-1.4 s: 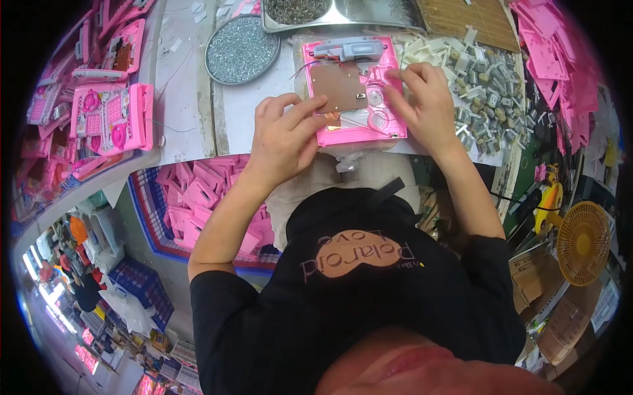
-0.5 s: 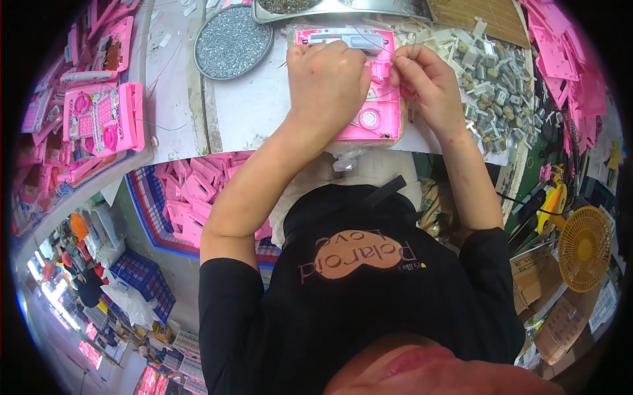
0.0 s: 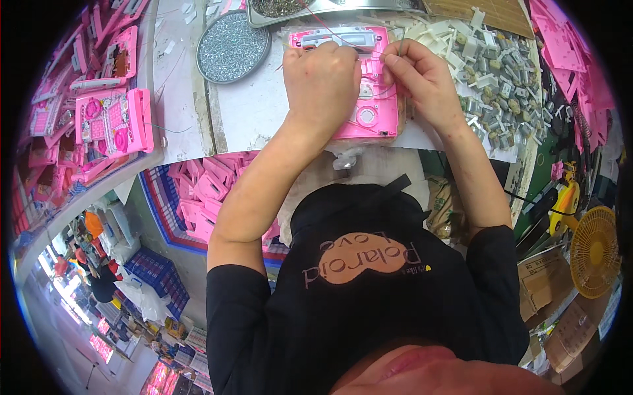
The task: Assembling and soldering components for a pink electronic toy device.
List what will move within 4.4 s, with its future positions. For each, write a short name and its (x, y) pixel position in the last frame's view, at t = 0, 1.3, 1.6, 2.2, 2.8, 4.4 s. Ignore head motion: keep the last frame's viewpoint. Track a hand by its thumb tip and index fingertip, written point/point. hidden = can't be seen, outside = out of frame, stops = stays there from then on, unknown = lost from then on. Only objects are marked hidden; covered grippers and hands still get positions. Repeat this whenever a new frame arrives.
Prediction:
loose red wire: (321, 23) (320, 32) (316, 34) (336, 42) (371, 210) hidden
left hand: (356, 64)/(350, 62) (355, 67)/(348, 62) (353, 68)/(349, 64) (350, 70)/(347, 66) (352, 95)/(353, 81) (317, 154)/(316, 144)
right hand: (386, 60)/(378, 58) (383, 56)/(377, 60) (380, 58)/(374, 60) (392, 55)/(381, 54) (384, 172)/(386, 165) (380, 119)/(380, 97)

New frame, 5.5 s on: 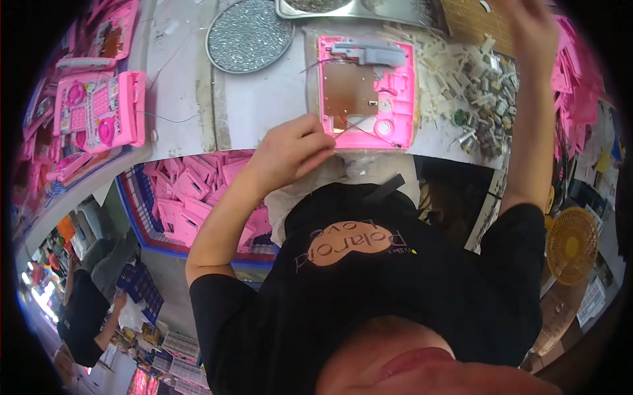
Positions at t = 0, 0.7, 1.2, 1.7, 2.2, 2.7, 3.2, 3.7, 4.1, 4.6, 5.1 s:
white plastic button piece: hidden hidden hidden hidden (473, 61) (467, 130) (415, 147) (445, 158) (450, 136) (407, 108) (394, 107)
left hand: (327, 154)/(328, 146) (323, 149)/(328, 140) (319, 153)/(323, 143) outside (402, 4)/outside (404, 97)/(410, 96) (393, 133)/(399, 142) (407, 118)/(401, 123) (395, 99)/(389, 92) (366, 84)/(362, 80) (374, 87)/(369, 79)

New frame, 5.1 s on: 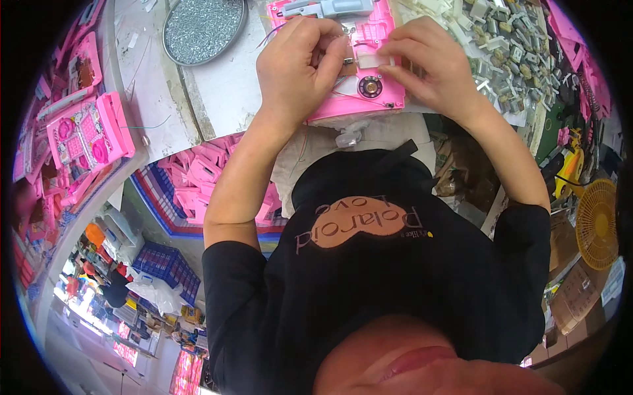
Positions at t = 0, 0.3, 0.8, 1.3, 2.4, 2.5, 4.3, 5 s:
gray plastic button piece: hidden hidden hidden hidden (487, 113) (488, 112) (483, 69) (428, 91)
left hand: (348, 43)/(339, 35) (362, 88)/(369, 69) (356, 83)/(362, 64) (355, 74)/(362, 59) unknown
right hand: (386, 68)/(386, 53) (403, 59)/(403, 42) (511, 24)/(517, 10) (508, 2)/(514, 4) (482, 137)/(481, 93) (483, 137)/(483, 93) (482, 76)/(479, 49) (434, 108)/(419, 65)

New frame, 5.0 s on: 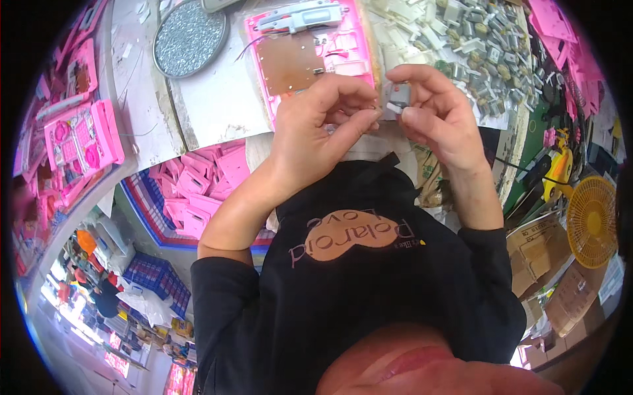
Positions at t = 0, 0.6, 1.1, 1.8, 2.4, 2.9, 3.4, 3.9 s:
gray plastic button piece: (398, 96) (382, 105) (372, 109) (365, 108) (377, 106) (408, 61) (352, 39) (349, 41)
left hand: (373, 115)/(371, 95) (363, 117)/(361, 94) (354, 111)/(355, 102) (352, 112)/(349, 100) (346, 101)/(335, 81) (335, 73)/(334, 67) (270, 53)/(258, 37) (284, 68)/(278, 66)
right hand: (404, 112)/(388, 71) (376, 123)/(367, 86) (381, 125)/(371, 110) (381, 117)/(370, 105) (385, 118)/(384, 102) (406, 74)/(408, 52) (356, 46)/(351, 27) (351, 35)/(348, 18)

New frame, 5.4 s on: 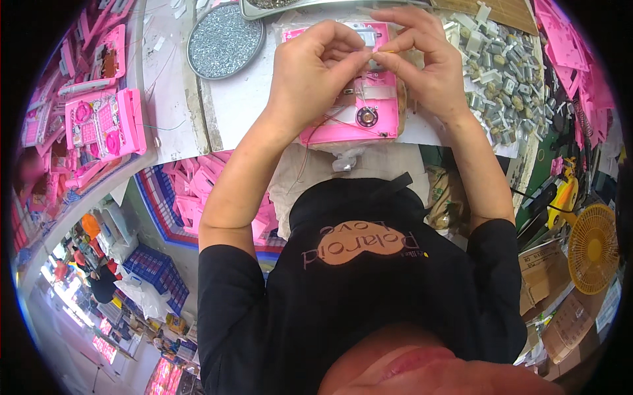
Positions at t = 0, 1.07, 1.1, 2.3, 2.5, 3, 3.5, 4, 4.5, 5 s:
black soldering iron: hidden (571, 178) (563, 175) (451, 128) (451, 124) (444, 131) (449, 131) (464, 126) stops
left hand: (366, 55)/(365, 46) (370, 65)/(367, 66) (371, 65)/(368, 65) (376, 66)/(369, 66) (376, 65)/(368, 67) (373, 65)/(367, 67) (375, 65)/(368, 68) (371, 64)/(372, 63) (371, 64)/(372, 63) (337, 80)/(352, 46)
right hand: (380, 56)/(383, 49) (576, 206)/(576, 199) (567, 197)/(569, 188) (428, 117)/(438, 100) (428, 116)/(439, 97) (422, 117)/(430, 102) (427, 117)/(437, 101) (448, 117)/(460, 100) (448, 115)/(461, 97) (450, 113)/(463, 95)

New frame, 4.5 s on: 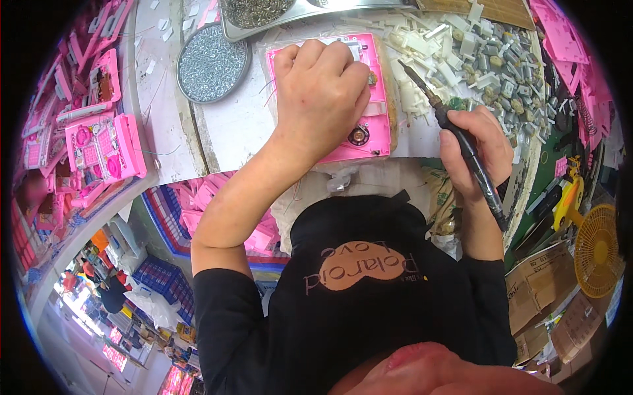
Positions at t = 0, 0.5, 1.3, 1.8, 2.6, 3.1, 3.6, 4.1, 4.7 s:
black soldering iron: (459, 138) (461, 140) (469, 144) (449, 149) (440, 151) (440, 152) (445, 151) (450, 150) (475, 119)
left hand: (359, 79)/(360, 78) (324, 100)/(334, 64) (361, 93)/(363, 88) (364, 89)/(363, 86) (364, 88)/(361, 88) (363, 87)/(359, 87) (364, 86)/(359, 87) (343, 88)/(335, 65) (315, 68)/(310, 65)
right hand: (442, 128)/(454, 110) (444, 127)/(455, 107) (447, 129)/(459, 108) (428, 139)/(440, 120) (420, 141)/(429, 123) (422, 142)/(430, 126) (427, 142)/(436, 126) (432, 139)/(442, 122) (450, 117)/(465, 92)

